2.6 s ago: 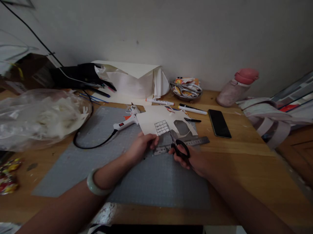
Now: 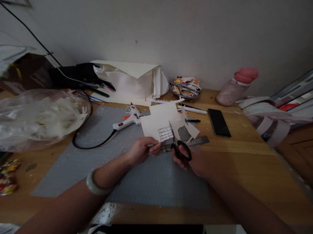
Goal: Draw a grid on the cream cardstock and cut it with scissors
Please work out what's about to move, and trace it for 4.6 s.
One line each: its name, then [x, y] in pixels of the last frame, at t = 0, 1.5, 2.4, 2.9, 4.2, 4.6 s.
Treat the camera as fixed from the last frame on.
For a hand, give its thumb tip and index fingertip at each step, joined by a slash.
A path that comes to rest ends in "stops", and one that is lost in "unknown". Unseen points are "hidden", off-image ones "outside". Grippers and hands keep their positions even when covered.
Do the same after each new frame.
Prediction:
cream cardstock sheet with cutouts: [165, 119] [175, 124] [175, 124] stops
small grid-marked cardstock piece: [166, 134] [161, 136] [159, 137] [160, 137] [157, 137] [157, 136]
left hand: [161, 142]/[150, 151] [153, 136]/[144, 142] [152, 136]/[143, 140] [152, 136]/[143, 140] [149, 134]/[139, 138] [148, 134]/[140, 138]
right hand: [179, 144]/[173, 156] [184, 148]/[179, 162] [187, 141]/[182, 158] [186, 144]/[182, 157] [180, 146]/[180, 159] [179, 148]/[179, 160]

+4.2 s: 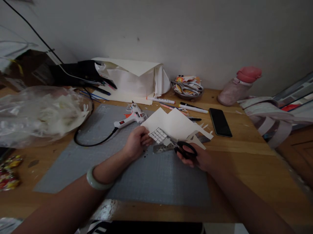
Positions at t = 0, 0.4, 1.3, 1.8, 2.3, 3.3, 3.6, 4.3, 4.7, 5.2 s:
black-handled scissors: [177, 146] [175, 146] [178, 146] [177, 144] [176, 144] [178, 141] [180, 141] [180, 141] [184, 139] [194, 139]
cream cardstock sheet with cutouts: [175, 125] [174, 124] [180, 128] [180, 128] [179, 128] [181, 126] [182, 127] [179, 127] [177, 127] [174, 131]
small grid-marked cardstock piece: [158, 135] [158, 135] [165, 142] [165, 140] [164, 139] [165, 135] [166, 137] [162, 136] [158, 135] [159, 136]
left hand: [150, 132]/[141, 136] [149, 132]/[142, 136] [159, 140]/[151, 140] [158, 139]/[153, 137] [157, 138]/[157, 133] [159, 130]/[156, 125] [160, 131]/[156, 128] [156, 130]/[154, 126] [156, 129]/[153, 123] [157, 131]/[156, 124]
right hand: [181, 144]/[181, 158] [181, 146]/[180, 159] [183, 147]/[182, 161] [182, 145]/[182, 159] [180, 145]/[182, 157] [180, 143]/[181, 155] [185, 143]/[182, 156] [191, 139]/[178, 159] [207, 144]/[179, 158] [229, 138]/[195, 157]

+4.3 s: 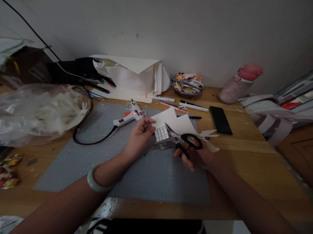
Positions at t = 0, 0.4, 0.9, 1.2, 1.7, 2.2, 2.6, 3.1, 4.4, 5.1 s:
black-handled scissors: [180, 139] [184, 137] [194, 137] [192, 136] [190, 135] [188, 137] [187, 137] [185, 138] [182, 139] [182, 141]
cream cardstock sheet with cutouts: [179, 125] [177, 125] [174, 130] [178, 132] [182, 131] [182, 128] [182, 129] [184, 130] [183, 132] [183, 134]
small grid-marked cardstock piece: [161, 134] [158, 133] [159, 135] [159, 135] [162, 141] [159, 138] [158, 139] [164, 143] stops
left hand: [156, 128]/[154, 124] [155, 127]/[153, 122] [157, 129]/[156, 123] [157, 129]/[156, 123] [161, 134]/[161, 127] [159, 132]/[161, 122] [158, 132]/[160, 122] [162, 136]/[165, 125] stops
right hand: [191, 137]/[178, 157] [207, 142]/[179, 156] [230, 136]/[195, 156] unknown

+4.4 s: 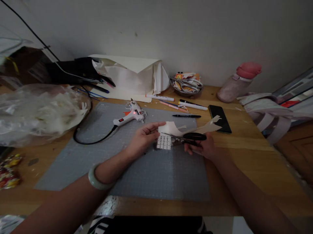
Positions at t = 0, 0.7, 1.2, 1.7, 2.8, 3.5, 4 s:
right hand: [200, 134]/[186, 148] [196, 133]/[189, 150] [197, 134]/[190, 150] [198, 134]/[194, 150] unknown

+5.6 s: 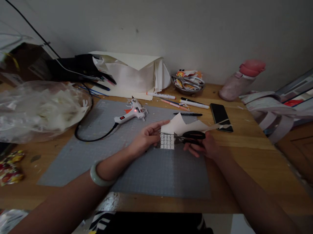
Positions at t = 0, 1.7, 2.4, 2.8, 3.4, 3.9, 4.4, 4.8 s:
black-handled scissors: [181, 137] [181, 138] [188, 126] [189, 124] [186, 123] stops
cream cardstock sheet with cutouts: [185, 126] [185, 128] [174, 118] [177, 120] stops
small grid-marked cardstock piece: [167, 141] [172, 143] stops
left hand: [165, 139]/[171, 122] [162, 131]/[170, 122] [164, 134]/[156, 109] [169, 150]/[175, 147] [170, 150]/[171, 137] [170, 151]/[170, 140] stops
right hand: [207, 132]/[184, 150] [200, 134]/[185, 153] [202, 130]/[183, 136] [197, 129]/[184, 132] [191, 129]/[181, 133] stops

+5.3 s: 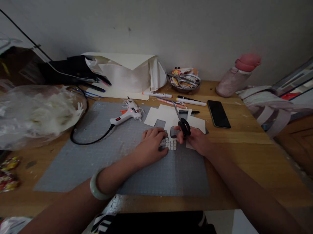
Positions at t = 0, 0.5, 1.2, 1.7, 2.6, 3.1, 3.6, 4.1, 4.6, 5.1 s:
black-handled scissors: [181, 123] [181, 123] [193, 123] [176, 136] stops
small grid-marked cardstock piece: [171, 144] [171, 144] [158, 121] [159, 122] [162, 124] stops
left hand: [165, 148]/[167, 138] [165, 147]/[167, 143] [159, 124]/[154, 128] [161, 126]/[159, 133] [165, 130]/[162, 136] stops
right hand: [186, 128]/[175, 132] [186, 128]/[175, 132] [204, 123]/[181, 134] [179, 139]/[172, 151] stops

